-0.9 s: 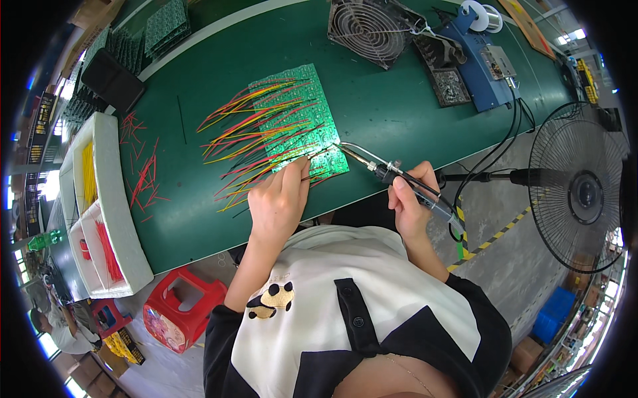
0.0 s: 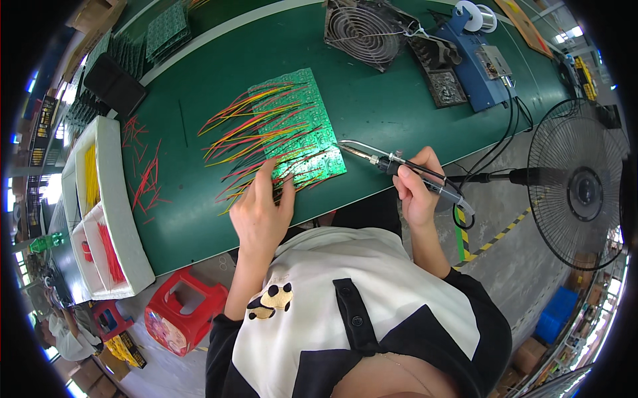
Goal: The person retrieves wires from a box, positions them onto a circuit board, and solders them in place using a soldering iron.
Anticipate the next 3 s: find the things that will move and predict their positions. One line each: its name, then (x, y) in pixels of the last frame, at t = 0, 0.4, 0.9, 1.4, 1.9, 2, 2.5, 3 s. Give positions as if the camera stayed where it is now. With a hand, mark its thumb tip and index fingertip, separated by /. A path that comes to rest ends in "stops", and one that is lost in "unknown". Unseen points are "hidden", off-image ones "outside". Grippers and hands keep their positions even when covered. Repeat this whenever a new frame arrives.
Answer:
soldering iron with solder feed tube: (391, 165) (391, 165) (414, 124) (411, 120) (408, 131) (403, 142) (381, 172) (378, 174)
green circuit board with colored wires: (296, 125) (296, 125) (287, 113) (282, 106) stops
thin black wire: hidden (309, 211) (310, 185) (295, 157) (307, 154) (308, 155) (307, 154) hidden
left hand: (286, 178)/(274, 167) (314, 197)/(304, 192) (311, 171)/(310, 170) (285, 159)/(283, 158) (295, 161)/(298, 155) stops
right hand: (404, 167)/(413, 173) (401, 168)/(410, 173) (419, 131)/(423, 136) (412, 126)/(418, 130) (412, 138)/(417, 143) (409, 148)/(414, 153) (388, 175)/(398, 180) (383, 180)/(394, 181)

